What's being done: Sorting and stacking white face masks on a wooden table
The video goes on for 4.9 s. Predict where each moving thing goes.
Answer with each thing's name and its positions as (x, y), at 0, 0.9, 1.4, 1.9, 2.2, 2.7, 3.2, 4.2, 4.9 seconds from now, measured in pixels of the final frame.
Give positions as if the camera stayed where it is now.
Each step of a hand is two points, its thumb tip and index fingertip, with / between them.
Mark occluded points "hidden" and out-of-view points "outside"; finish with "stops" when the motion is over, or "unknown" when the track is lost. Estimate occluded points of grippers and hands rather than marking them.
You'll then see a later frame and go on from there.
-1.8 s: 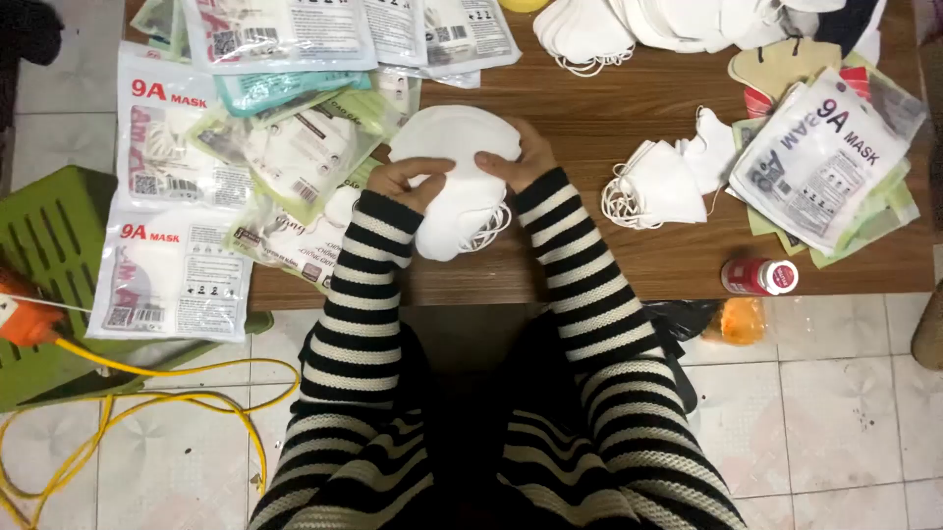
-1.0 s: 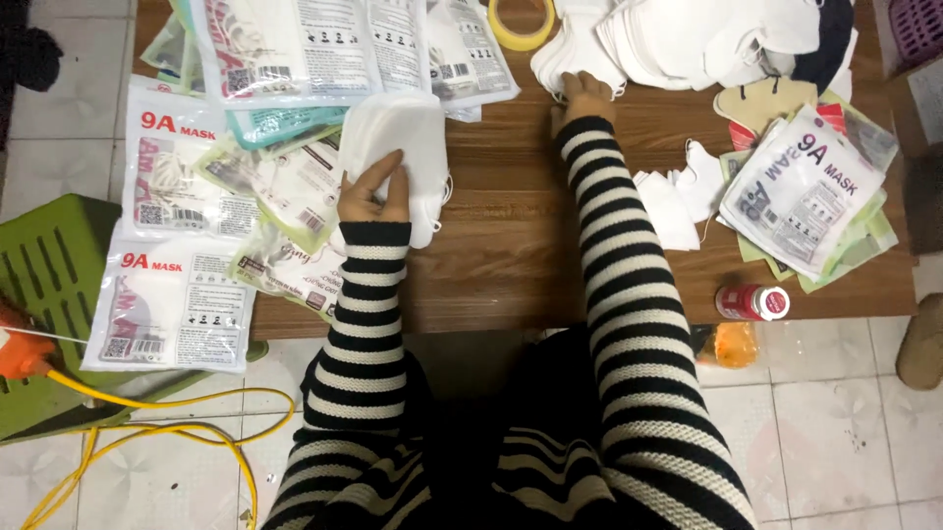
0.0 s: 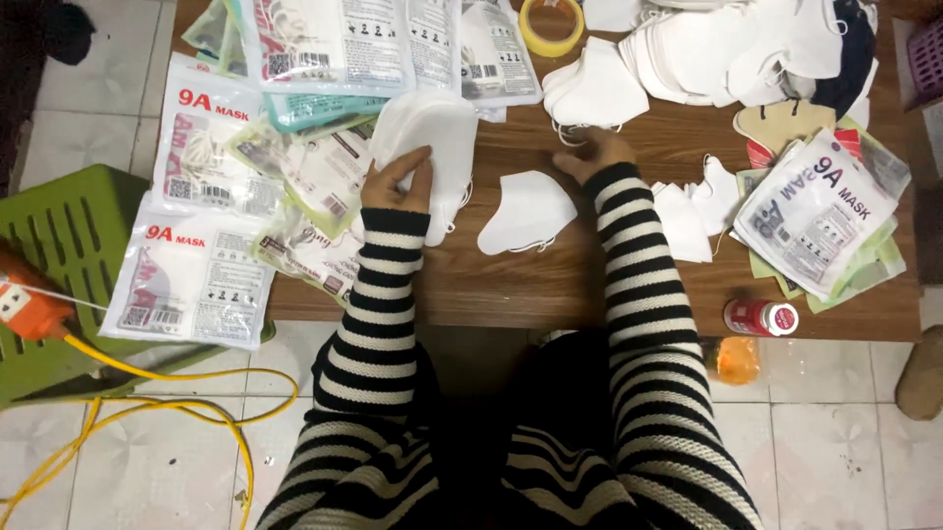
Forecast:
stack of white face masks: (427, 152) (457, 177) (491, 213) (483, 195) (465, 177) (467, 179) (458, 176) (476, 186) (465, 179)
white face mask: (526, 212) (502, 231) (497, 220) hidden hidden hidden hidden hidden hidden
white face mask: hidden hidden hidden (591, 95) (548, 178) (558, 184) (566, 180) (553, 183) (573, 171)
left hand: (425, 162)/(427, 150) (479, 192)/(468, 187) (489, 203)/(485, 207) (469, 182)/(458, 170) (447, 166)/(450, 168) (435, 161)/(443, 151) (431, 161)/(436, 151) (457, 175)/(458, 168) (438, 174)/(446, 163)
right hand: (559, 158)/(574, 135) (520, 207)/(519, 176) (558, 144)/(564, 135) (578, 134)/(580, 122) (541, 203)/(548, 196) (573, 186)/(606, 159) (605, 167)/(617, 157) (576, 169)/(581, 156) (584, 169)/(601, 168)

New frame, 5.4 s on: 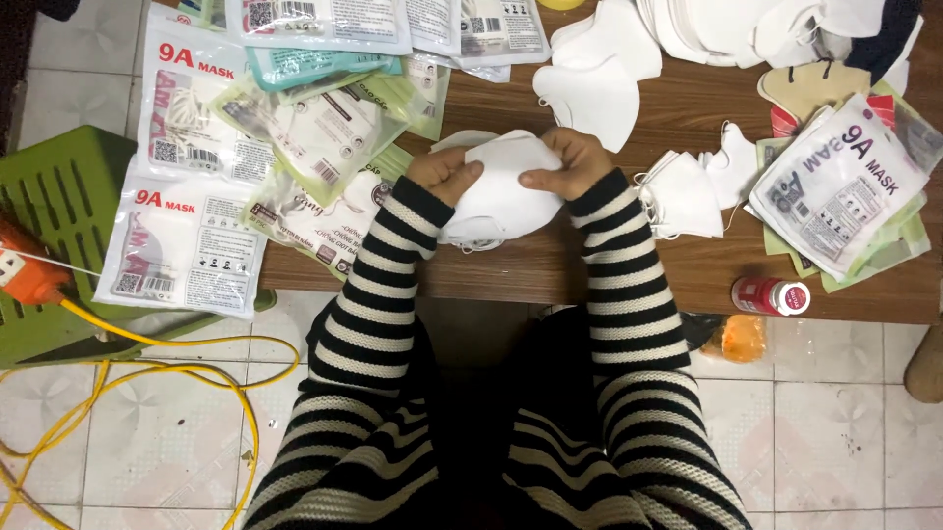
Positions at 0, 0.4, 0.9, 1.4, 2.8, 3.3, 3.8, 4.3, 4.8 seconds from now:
stack of white face masks: (494, 180) (486, 155) (475, 148) (473, 146) (499, 158) (522, 160) (496, 196) (435, 117) (444, 131)
pile of white face masks: (474, 231) (474, 231) (474, 231) (474, 231) hidden hidden hidden (393, 211) (488, 159)
white face mask: (589, 100) (584, 96) (578, 107) (544, 161) hidden hidden hidden hidden hidden
white face mask: hidden hidden hidden (574, 82) (596, 118) (600, 189) (501, 199) hidden hidden
left hand: (482, 161)/(488, 155) (455, 143)/(463, 137) (436, 134)/(445, 126) (436, 133)/(444, 123) (478, 141)/(480, 142) (504, 141)/(498, 156) (485, 168)/(492, 163) (375, 112)/(386, 95) (406, 122)/(395, 102)
right hand: (521, 178)/(535, 158) (593, 118)/(610, 110) (604, 127)/(629, 113) (584, 129)/(597, 115) (627, 123)/(636, 123) (627, 162)/(644, 143) (526, 162)/(537, 150) (478, 185)/(474, 167) (528, 181)/(534, 164)

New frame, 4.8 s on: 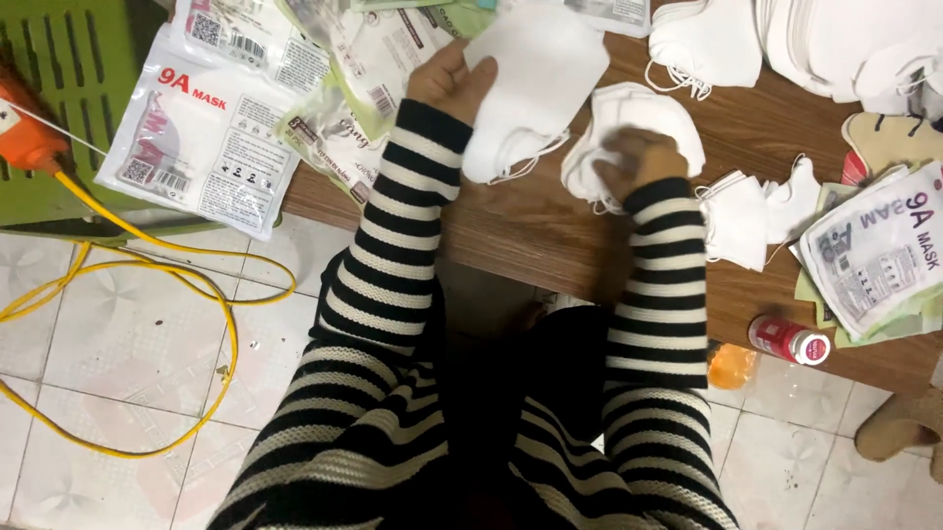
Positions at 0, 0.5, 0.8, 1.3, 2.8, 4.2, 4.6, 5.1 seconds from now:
stack of white face masks: (530, 85) (546, 115) (538, 110) (554, 160) (552, 158) (537, 115) (551, 142) (568, 135)
pile of white face masks: (631, 140) (676, 146) stops
white face mask: hidden (624, 143) (633, 142) (562, 166) hidden hidden hidden hidden
white face mask: hidden hidden hidden hidden hidden (646, 145) (584, 149) (581, 133)
left hand: (494, 64)/(484, 37) (523, 95)/(531, 79) (520, 93)/(529, 78) (561, 136)/(567, 133) (556, 136)/(565, 119) (526, 102)/(528, 76) (553, 122)/(558, 100) (544, 110)/(547, 96)
right hand: (594, 163)/(603, 147) (633, 150)/(680, 109) (662, 128)/(696, 113) (591, 148)/(612, 142) (576, 166)/(592, 138) (694, 133)/(709, 118) (628, 133)/(645, 114) (642, 116)/(655, 115)

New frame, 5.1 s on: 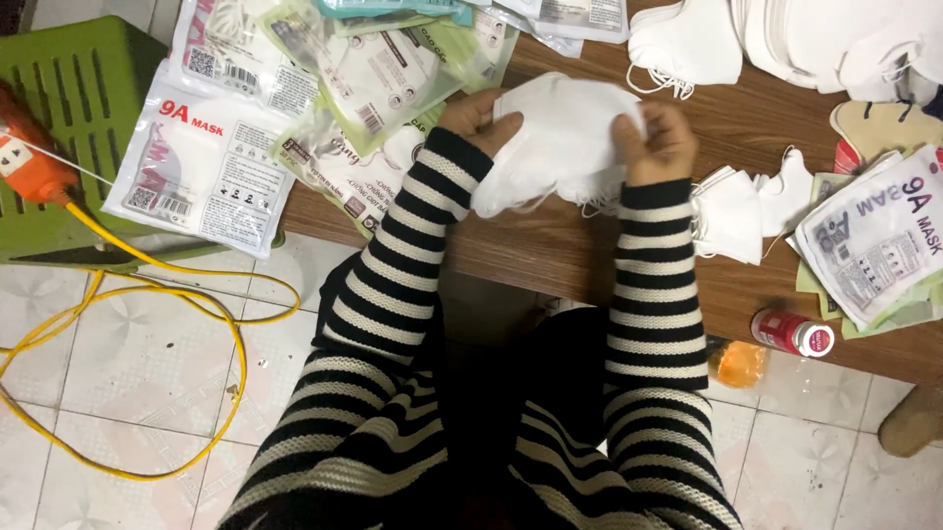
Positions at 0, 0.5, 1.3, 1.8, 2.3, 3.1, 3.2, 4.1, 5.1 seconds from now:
stack of white face masks: (548, 140) (542, 154) (521, 125) (520, 130) (518, 132) (516, 130) (517, 130) (528, 149) (515, 125)
white face mask: (560, 137) (545, 162) hidden hidden hidden hidden hidden hidden hidden
white face mask: hidden hidden (609, 144) (564, 171) (525, 137) hidden hidden hidden hidden
white face mask: hidden hidden hidden hidden (605, 143) (605, 143) (604, 143) (540, 155) hidden
left hand: (522, 117)/(525, 103) (535, 128)/(538, 110) (499, 111)/(515, 93) (528, 113)/(528, 108) (511, 108)/(512, 103) (507, 105)/(512, 99) (506, 106)/(511, 104) (516, 110)/(523, 119) (505, 100)/(506, 98)
right hand: (619, 117)/(631, 115) (593, 133)/(607, 135) (616, 152)/(674, 114) (602, 141)/(611, 133) (621, 128)/(652, 110) (619, 149)/(655, 121) (620, 150)/(649, 122) (569, 146)/(590, 122) (620, 148)/(654, 118)

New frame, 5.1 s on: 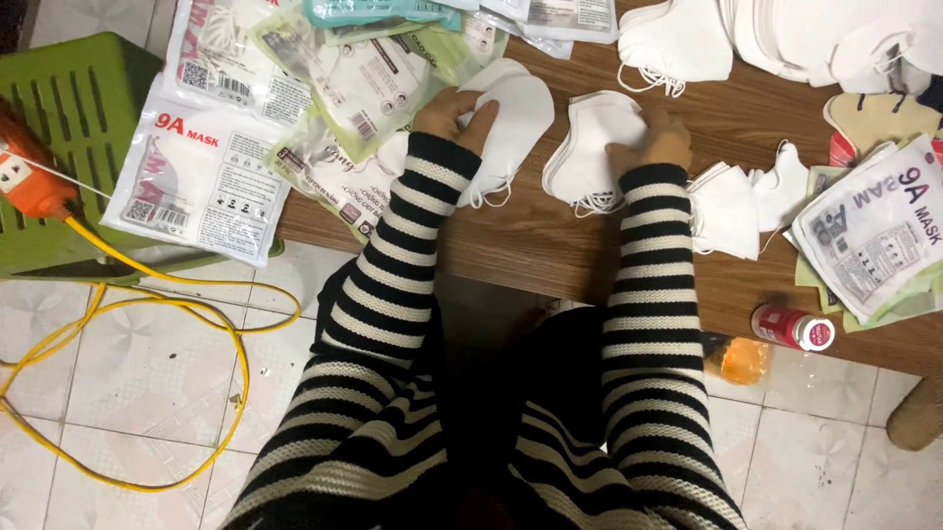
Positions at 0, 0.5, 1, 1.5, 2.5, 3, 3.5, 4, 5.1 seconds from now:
stack of white face masks: (504, 128) (505, 127) (521, 152) (510, 132) (513, 140) (507, 139) (505, 130) (516, 140) (505, 140)
white face mask: (597, 143) (588, 144) (529, 165) hidden hidden hidden hidden hidden hidden
white face mask: hidden hidden (617, 126) (599, 149) (517, 144) hidden hidden hidden hidden
white face mask: hidden hidden hidden hidden (600, 140) (597, 143) (590, 148) (520, 149) hidden
white face mask: hidden hidden hidden hidden hidden hidden hidden (594, 142) (565, 154)
left hand: (493, 103)/(495, 101) (492, 102)/(496, 105) (515, 118)/(520, 125) (497, 104)/(504, 104) (487, 119)/(496, 72) (491, 115)/(504, 108) (496, 106)/(489, 91) (508, 112)/(503, 98) (499, 110)/(497, 102)
right hand: (612, 148)/(645, 117) (620, 135)/(613, 114) (553, 146)/(551, 123) (645, 115)/(636, 97) (610, 152)/(662, 108) (646, 136)/(656, 131) (645, 109)/(654, 105) (617, 126)/(639, 109) (611, 131)/(621, 123)

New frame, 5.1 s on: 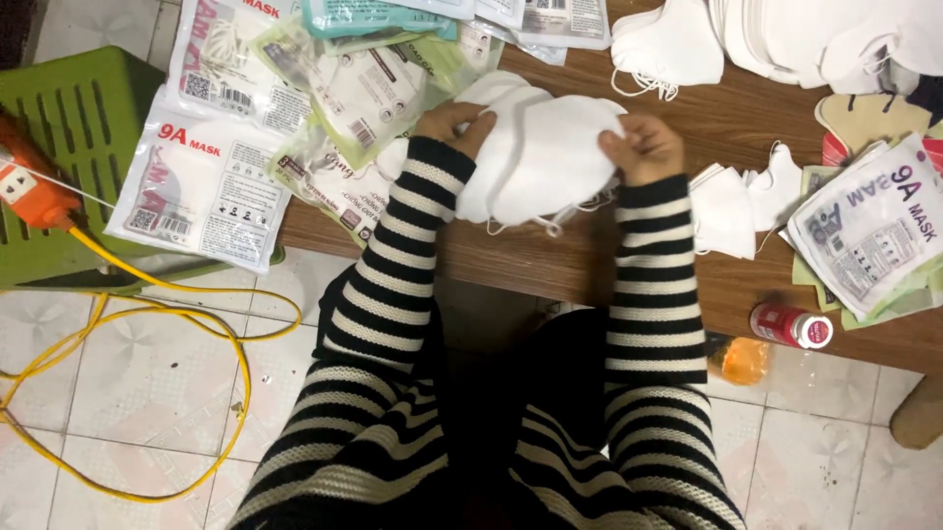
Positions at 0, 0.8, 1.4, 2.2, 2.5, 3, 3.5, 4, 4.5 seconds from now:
stack of white face masks: (498, 144) (506, 151) (502, 149) (510, 159) (511, 155) (506, 154) (504, 157) (514, 158) (518, 145)
white face mask: (557, 158) (512, 159) hidden hidden hidden hidden hidden hidden hidden
white face mask: hidden (589, 147) (623, 127) (520, 157) (517, 154) hidden hidden hidden hidden
white face mask: hidden hidden hidden hidden (594, 144) (605, 134) (539, 155) (521, 155) (524, 138)
left hand: (491, 115)/(489, 108) (497, 125)/(491, 123) (484, 113)/(483, 103) (496, 122)/(509, 111) (492, 117)/(506, 110) (487, 117)/(501, 109) (495, 116)/(506, 107) (507, 117)/(509, 108) (483, 99)/(488, 91)
right hand: (601, 134)/(610, 126) (593, 154)/(635, 116) (642, 129)/(666, 95) (565, 139)/(576, 142) (600, 157)/(645, 118) (647, 123)/(660, 121) (573, 138)/(586, 132) (550, 131)/(560, 124) (605, 148)/(632, 132)

